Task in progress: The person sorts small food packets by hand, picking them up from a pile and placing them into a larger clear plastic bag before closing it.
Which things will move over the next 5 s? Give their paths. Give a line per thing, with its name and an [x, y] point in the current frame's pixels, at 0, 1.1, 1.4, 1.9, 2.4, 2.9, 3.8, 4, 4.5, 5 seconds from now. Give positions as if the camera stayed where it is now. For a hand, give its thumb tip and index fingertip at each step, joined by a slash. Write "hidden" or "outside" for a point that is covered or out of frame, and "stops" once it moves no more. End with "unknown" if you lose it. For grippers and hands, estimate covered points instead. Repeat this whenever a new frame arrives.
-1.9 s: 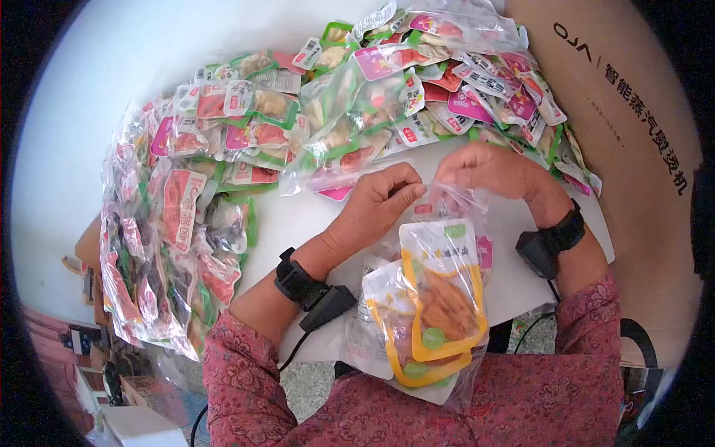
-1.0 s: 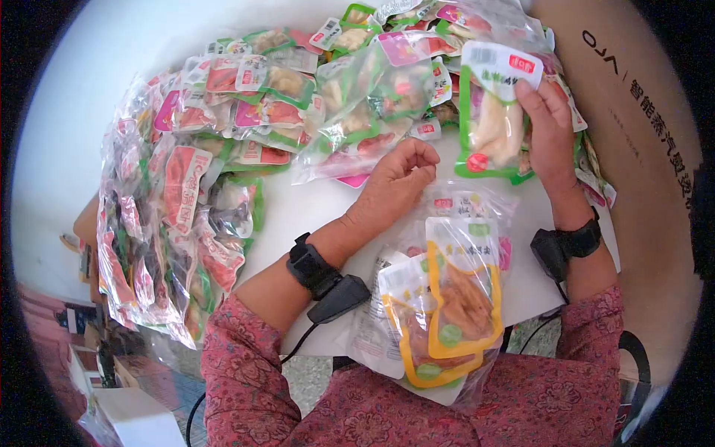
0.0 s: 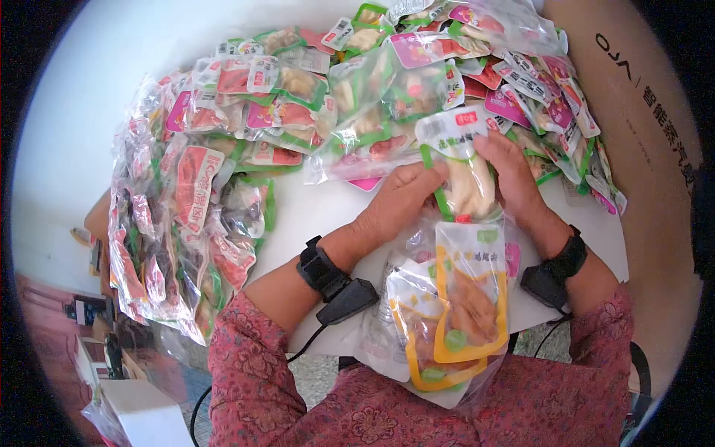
green-edged packet of pale wing tips: [461, 165] [449, 152] [452, 145] [455, 150] [458, 152] [463, 150] [459, 165] [458, 164] [467, 162] [471, 161]
left hand: [438, 160]/[456, 179] [431, 149]/[443, 147] [428, 143]/[440, 143] [431, 149]/[440, 149] [441, 154]/[446, 157] [444, 147]/[448, 161] [439, 148]/[450, 147] [428, 143]/[444, 150] [423, 132]/[445, 148] [443, 147]/[453, 157]
right hand: [479, 137]/[460, 137] [468, 143]/[453, 139] [471, 141]/[456, 140] [468, 140]/[451, 135] [472, 138]/[455, 131] [479, 134]/[462, 130] [478, 142]/[468, 142] [477, 141]/[468, 143] [486, 135]/[478, 142] [488, 135]/[474, 135]

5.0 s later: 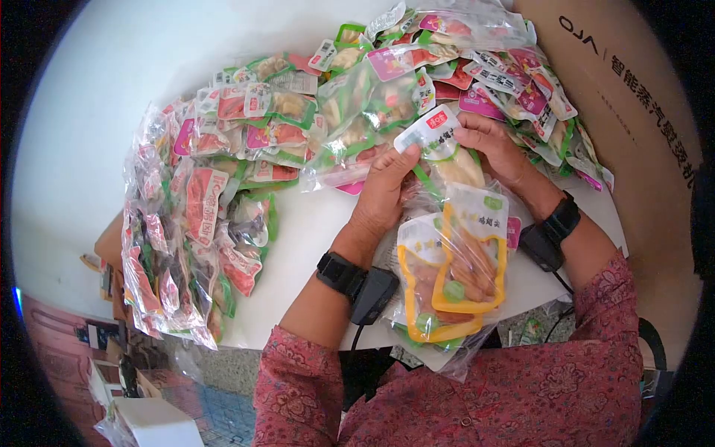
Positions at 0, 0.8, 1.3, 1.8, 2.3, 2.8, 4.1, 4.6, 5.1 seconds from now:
green-edged packet of pale wing tips: [445, 156] [443, 155] [448, 144] [455, 134] [427, 118] [427, 114] [447, 120] stops
left hand: [416, 147]/[427, 155] [414, 141]/[434, 143] [434, 163]/[441, 168] [449, 178]/[457, 176] [425, 153]/[431, 161] [435, 160]/[438, 162] [417, 151]/[427, 153] stops
right hand: [458, 130]/[446, 133] [459, 135]/[440, 134] [464, 123]/[449, 121] [472, 109]/[461, 110] [460, 121]/[451, 125] [461, 121]/[454, 124] [472, 109]/[454, 111] [476, 105]/[459, 111] [477, 106]/[459, 107]

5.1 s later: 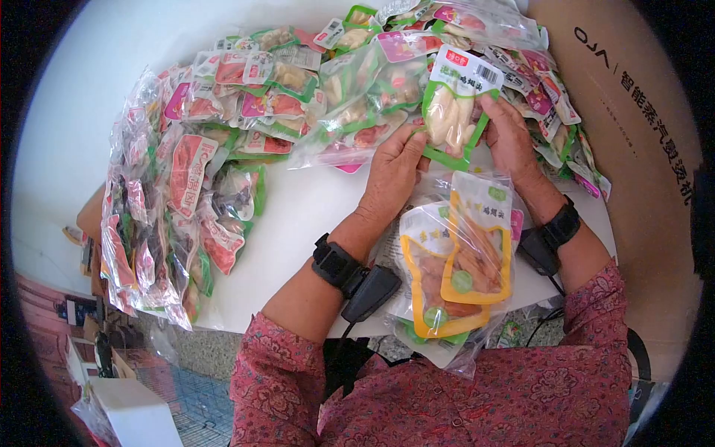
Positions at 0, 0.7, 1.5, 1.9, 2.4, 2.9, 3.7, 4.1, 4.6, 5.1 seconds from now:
clear plastic bag with yellow packets: [452, 268] [452, 268] [436, 273] [442, 268] [453, 258] [459, 269] [459, 268] [454, 268] [452, 270] [442, 271]
green-edged packet of pale wing tips: [457, 107] [478, 99] [463, 112] [465, 213] [469, 234] [490, 233] stops
clear zip bag of green packets: [361, 103] [361, 103] [361, 103] [361, 103] [361, 103] [361, 103] [361, 103] [341, 101] [343, 90] [344, 99]
left hand: [424, 134]/[435, 136] [438, 154]/[437, 158] [433, 132]/[435, 128] [428, 129]/[428, 127] [438, 144]/[438, 145] [458, 180]/[460, 185] [457, 176]/[460, 182] [457, 176]/[456, 179] [457, 176]/[453, 177] [444, 156]/[445, 157]
right hand: [488, 97]/[469, 96] [503, 87]/[490, 85] [490, 104]/[475, 75] [469, 137]/[450, 139] [468, 169]/[451, 175] [453, 136]/[438, 130] [448, 132]/[439, 135] [426, 145]/[391, 130] [401, 103]/[378, 76] [438, 90]/[429, 78]

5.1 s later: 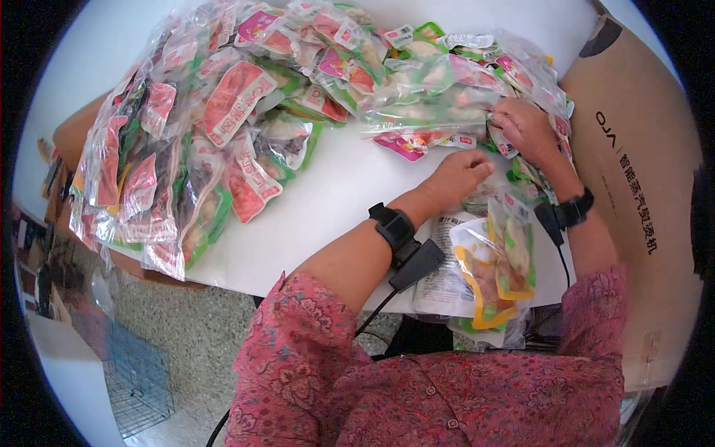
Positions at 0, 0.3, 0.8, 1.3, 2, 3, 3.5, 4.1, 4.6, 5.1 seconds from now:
clear plastic bag with yellow packets: [480, 259] [500, 271] stops
small green packet of pale chunks: hidden [514, 142] [519, 161] [526, 156] [507, 166] stops
clear zip bag of green packets: [425, 97] [435, 112] [435, 112] [446, 115] stops
left hand: [491, 172]/[488, 174] [500, 165]/[496, 160] [511, 178]/[509, 179] [507, 165]/[504, 160] [504, 164]/[504, 163] [496, 158]/[499, 168] [502, 174]/[505, 172] [495, 189]/[502, 167] stops
right hand: [501, 122]/[497, 111] [542, 122]/[535, 119] [535, 154]/[520, 149] [542, 149]/[533, 142] [517, 173]/[511, 141] [513, 175]/[508, 146] [518, 168]/[513, 147] [525, 161]/[515, 143] stops

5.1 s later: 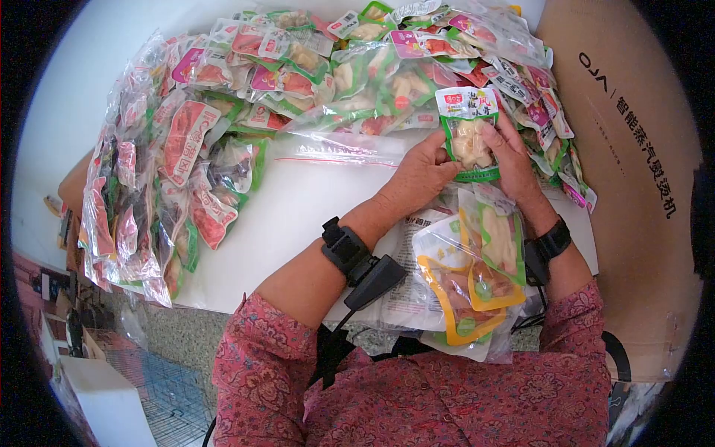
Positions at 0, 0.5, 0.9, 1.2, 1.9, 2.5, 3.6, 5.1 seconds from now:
clear plastic bag with yellow packets: [461, 273] [461, 273] [461, 273] [461, 273] [461, 273] [461, 273] [461, 273] [465, 248]
small green packet of pale chunks: [470, 134] [473, 133] [472, 134] [473, 133] [477, 129] [483, 134] [483, 131] [457, 191]
left hand: [462, 167]/[467, 141] [460, 159]/[466, 148] [458, 159]/[465, 150] [460, 160]/[465, 150] [461, 162]/[467, 157] [459, 149]/[472, 157] [459, 145]/[469, 145] [483, 127]/[481, 126]
right hand: [488, 126]/[475, 111] [490, 122]/[480, 107] [490, 125]/[477, 108] [491, 125]/[479, 107] [494, 123]/[484, 105] [502, 133]/[474, 104] [518, 111]/[499, 102] [498, 155]/[472, 129]

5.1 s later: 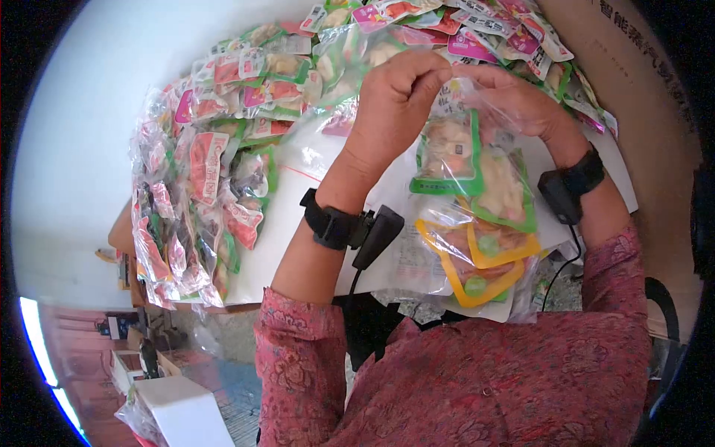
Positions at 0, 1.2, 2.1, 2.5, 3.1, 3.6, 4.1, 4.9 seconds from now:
clear plastic bag with yellow packets: [469, 201] [472, 222] [469, 205] [473, 202] [464, 220] stops
green-edged packet of pale wing tips: [503, 184] [506, 213] [486, 180] [502, 171] [490, 177] stops
small green packet of pale chunks: [449, 145] [443, 205] [432, 183] [443, 179] [430, 184] stops
pink and white snack packet: [592, 117] [592, 117] [592, 117] [584, 113] [481, 71] [392, 58] [409, 63] [413, 60]
left hand: [441, 74]/[440, 74] [450, 66]/[452, 70] [423, 94]/[427, 102] [406, 83]/[411, 87] [424, 89]/[446, 85] [385, 68]/[410, 74] [406, 80]/[430, 99] [408, 83]/[422, 83]
right hand: [471, 97]/[443, 79] [471, 161]/[469, 169] [475, 60]/[466, 65] [594, 130]/[596, 110] [502, 23]/[489, 17] [417, 63]/[392, 35] [437, 80]/[424, 46] [435, 93]/[428, 49]

